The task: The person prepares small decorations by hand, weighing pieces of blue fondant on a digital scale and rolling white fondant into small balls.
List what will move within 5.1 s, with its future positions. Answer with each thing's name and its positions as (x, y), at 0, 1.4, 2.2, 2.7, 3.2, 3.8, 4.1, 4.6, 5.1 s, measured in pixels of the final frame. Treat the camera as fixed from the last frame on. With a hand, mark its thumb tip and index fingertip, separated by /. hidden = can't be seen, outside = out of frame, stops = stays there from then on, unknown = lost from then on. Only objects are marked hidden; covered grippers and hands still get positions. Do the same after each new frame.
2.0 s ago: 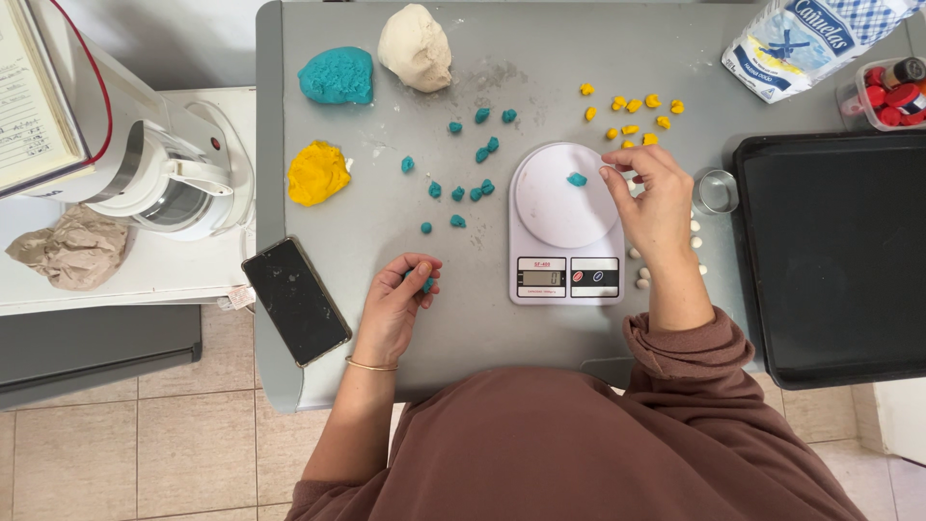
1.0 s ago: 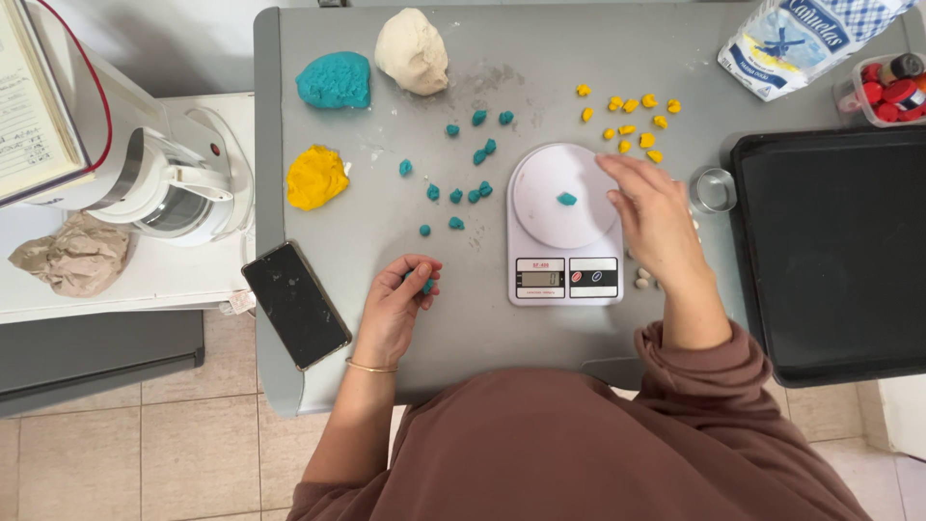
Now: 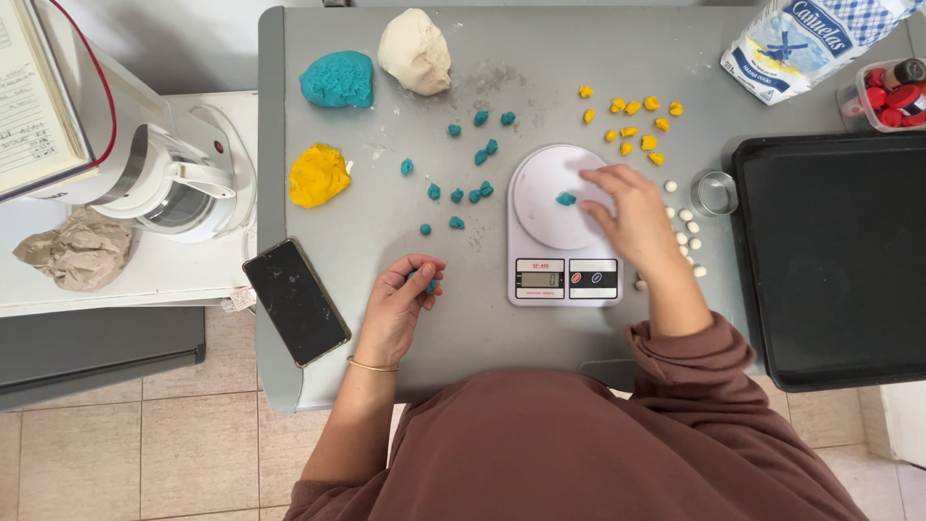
blue fondant lump: (425, 285) (445, 191) (421, 244) (414, 286) (410, 286) (415, 281) (414, 278) (417, 279) (441, 290)
small blue fondant piece: (566, 198) (476, 176) (440, 163) stops
small blue fondant piece: (480, 156) (480, 156) (480, 156) (468, 157) (539, 165) (557, 190) (557, 190) (557, 190) (521, 182)
left hand: (428, 267)/(438, 269) (480, 181)/(469, 175) (403, 219)/(440, 223) (409, 261)/(422, 270) (407, 266)/(424, 263) (411, 262)/(425, 258) (402, 255)/(421, 258) (401, 258)/(427, 261) (438, 268)/(448, 276)
right hand: (581, 207)/(582, 174) (597, 202)/(606, 185) (445, 264)/(429, 239) (467, 166)/(457, 145) (535, 173)/(530, 152) (697, 141)/(694, 110) (689, 146)/(690, 120) (602, 186)/(602, 162) (514, 192)/(516, 177)

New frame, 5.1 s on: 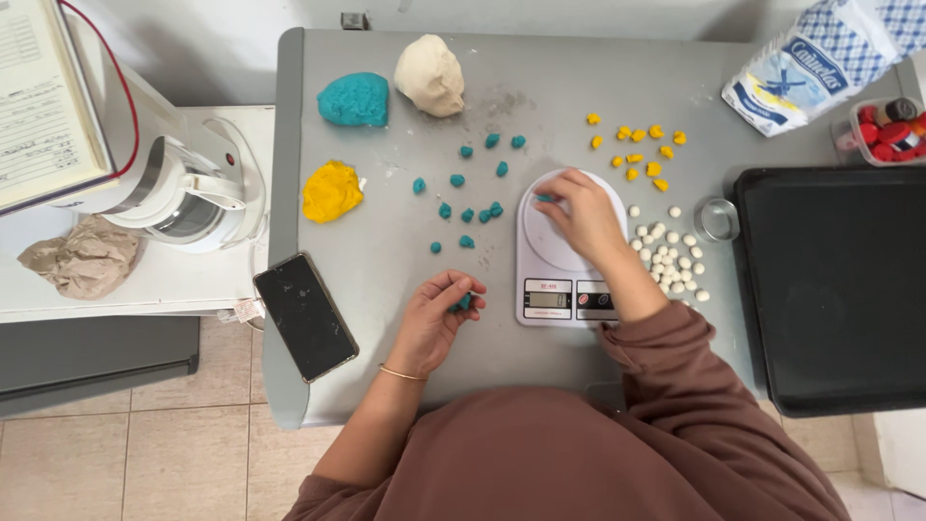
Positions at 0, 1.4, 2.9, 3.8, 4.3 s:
blue fondant lump: (464, 301) (459, 293) (542, 212) (520, 253) (521, 292)
small blue fondant piece: (546, 198) (479, 192) stops
small blue fondant piece: (492, 140) (492, 140) (580, 216) (503, 149) (503, 149)
left hand: (463, 279)/(472, 287) (457, 276)/(466, 279) (577, 211)/(574, 211) (493, 219)/(537, 227) (498, 259)/(538, 257)
right hand: (537, 207)/(540, 192) (747, 191)/(749, 170) (588, 219)/(593, 208) (541, 251)/(544, 234) (524, 313)/(534, 276)

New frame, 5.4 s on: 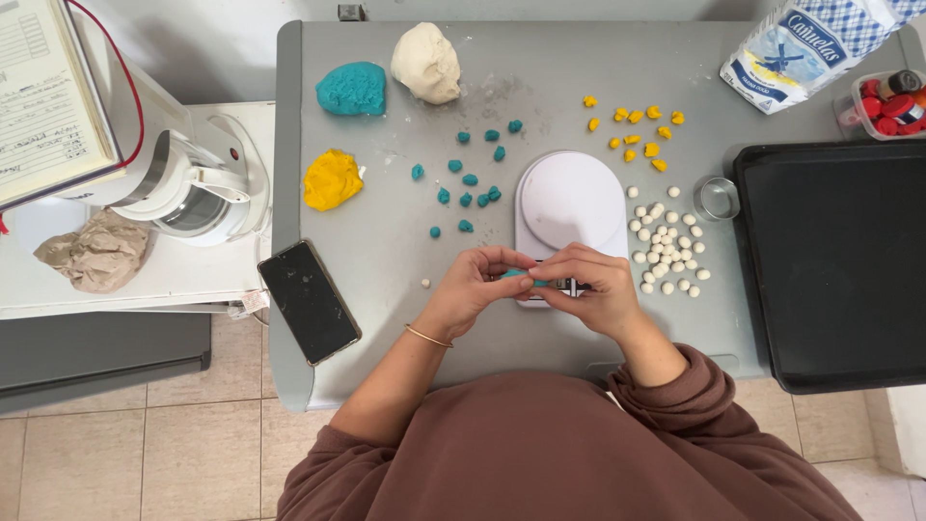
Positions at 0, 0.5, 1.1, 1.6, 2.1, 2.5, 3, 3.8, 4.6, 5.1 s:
blue fondant lump: (518, 276) (516, 274) (501, 259) (460, 245) (418, 234) (465, 249) (530, 230) (482, 234) (525, 246) (526, 258)
small blue fondant piece: hidden (549, 267) (577, 220) (577, 197) (577, 197) (577, 196) (572, 222) (538, 148) (513, 144) (513, 144)
left hand: (527, 282)/(533, 266) (531, 274)/(536, 264) (527, 263)/(521, 255) (474, 246)/(481, 233) (408, 231)/(415, 215) (478, 248)/(488, 238) (561, 227)/(561, 221) (503, 226)/(506, 218) (516, 230)/(536, 216) (537, 266)/(537, 240)
right hand: (537, 288)/(537, 271) (548, 283)/(549, 261) (587, 222)/(583, 214) (675, 174)/(681, 140) (726, 173)/(737, 147) (568, 213)/(572, 184) (575, 234)/(571, 213) (546, 159)/(548, 145) (558, 263)/(559, 229) (543, 273)/(538, 251)

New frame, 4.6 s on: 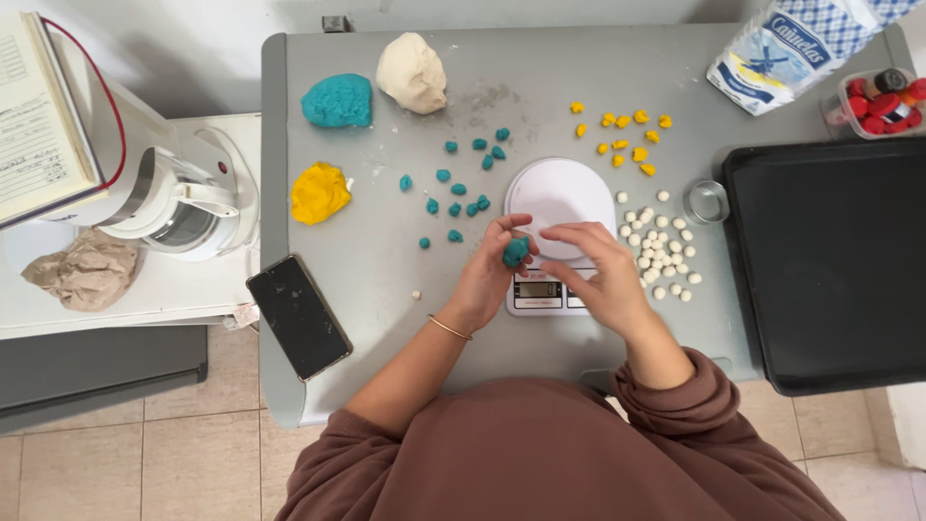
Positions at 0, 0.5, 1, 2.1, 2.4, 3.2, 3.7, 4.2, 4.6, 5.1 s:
blue fondant lump: (517, 252) (517, 264) (518, 260) (423, 236) (423, 240) (516, 235) (470, 233) (476, 238) (536, 250) (539, 247)
small blue fondant piece: hidden hidden (561, 253) (562, 197) (562, 197) (557, 224) (542, 173) (522, 150) stops
left hand: (506, 236)/(527, 221) (528, 272)/(528, 246) (522, 255)/(535, 247) (421, 225)/(429, 215) (425, 232)/(431, 219) (545, 233)/(545, 223) (497, 227)/(496, 223) (474, 225)/(488, 221) (532, 226)/(540, 200) (544, 247)/(546, 242)
right hand: (549, 269)/(548, 235) (534, 279)/(528, 257) (569, 256)/(562, 238) (717, 178)/(719, 152) (684, 182)/(681, 159) (556, 232)/(564, 214) (547, 182)/(546, 170) (572, 145)/(573, 116) (542, 262)/(539, 230) (558, 256)/(575, 233)

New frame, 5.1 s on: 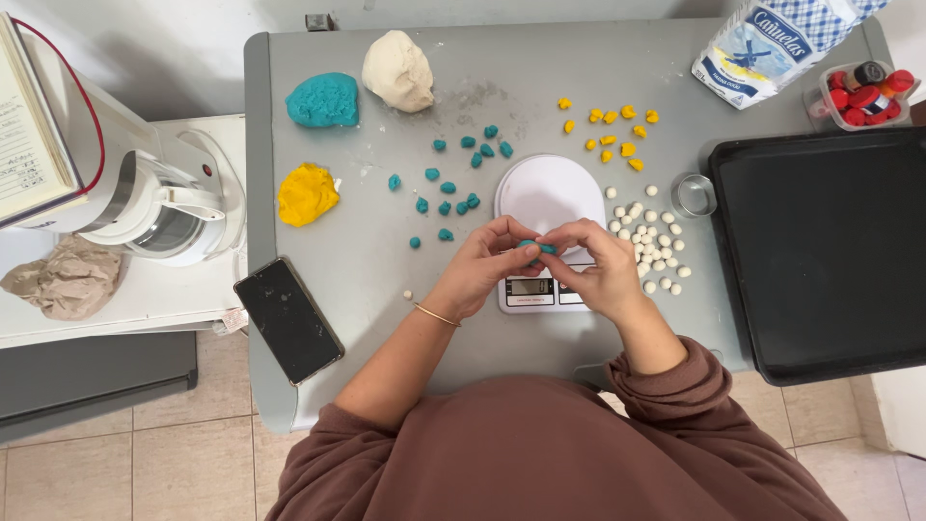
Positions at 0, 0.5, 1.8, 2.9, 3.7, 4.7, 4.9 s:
blue fondant lump: (527, 247) (507, 239) (464, 220) (511, 237) (490, 241) (463, 244) (473, 247)
small blue fondant piece: (547, 249) (552, 214) (561, 207) (509, 126) stops
small blue fondant piece: hidden hidden hidden (528, 240) (555, 211) stops
left hand: (531, 247)/(533, 242) (509, 245)/(512, 229) (455, 222)/(462, 207) (516, 244)/(512, 223) (487, 243)/(487, 232) (479, 241)/(469, 235) (504, 246)/(497, 233)
right hand: (546, 256)/(561, 232) (567, 225)/(558, 212) (554, 220)/(564, 191) (525, 247)/(522, 225) (586, 203)/(583, 186) (545, 223)/(556, 190) (545, 215)/(551, 193)

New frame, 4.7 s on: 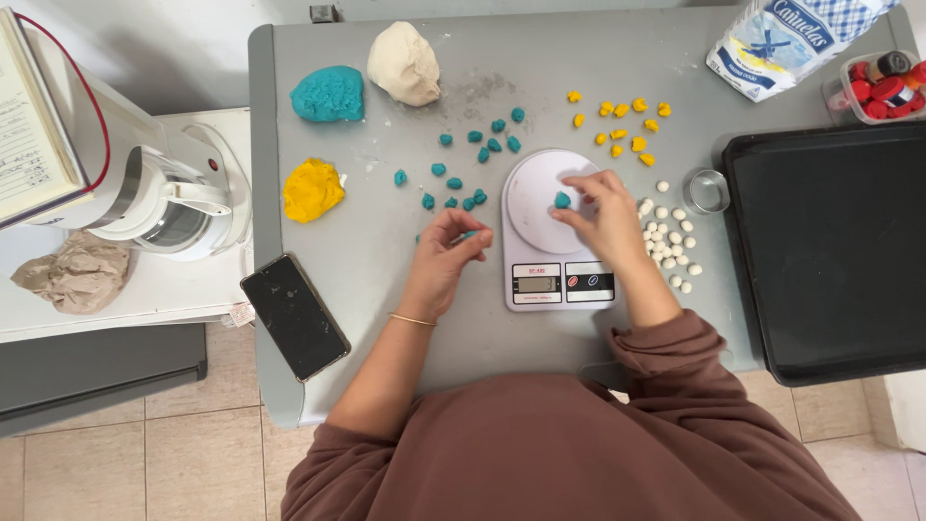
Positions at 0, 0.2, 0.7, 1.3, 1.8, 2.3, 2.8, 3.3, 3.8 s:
blue fondant lump: (470, 237) (480, 240) (504, 241) (419, 236) (434, 238) (519, 253) (523, 255) (493, 240) (475, 229)
small blue fondant piece: (561, 201) (558, 202) (545, 230) (472, 122) stops
small blue fondant piece: hidden hidden hidden hidden hidden hidden (542, 263) (555, 200) (558, 198)
left hand: (486, 234)/(476, 229) (511, 240)/(504, 227) (544, 240)/(539, 222) (438, 222)/(447, 211) (455, 224)/(452, 229) (490, 223)/(521, 207) (529, 261)/(531, 244) (490, 241)/(496, 233) (471, 233)/(475, 218)
right hand: (553, 216)/(565, 183) (553, 208)/(560, 186) (560, 231)/(554, 222) (477, 133)/(470, 121) (521, 169)/(520, 149) (521, 280)/(519, 236) (541, 268)/(541, 249) (565, 215)/(563, 203) (681, 173)/(694, 161)

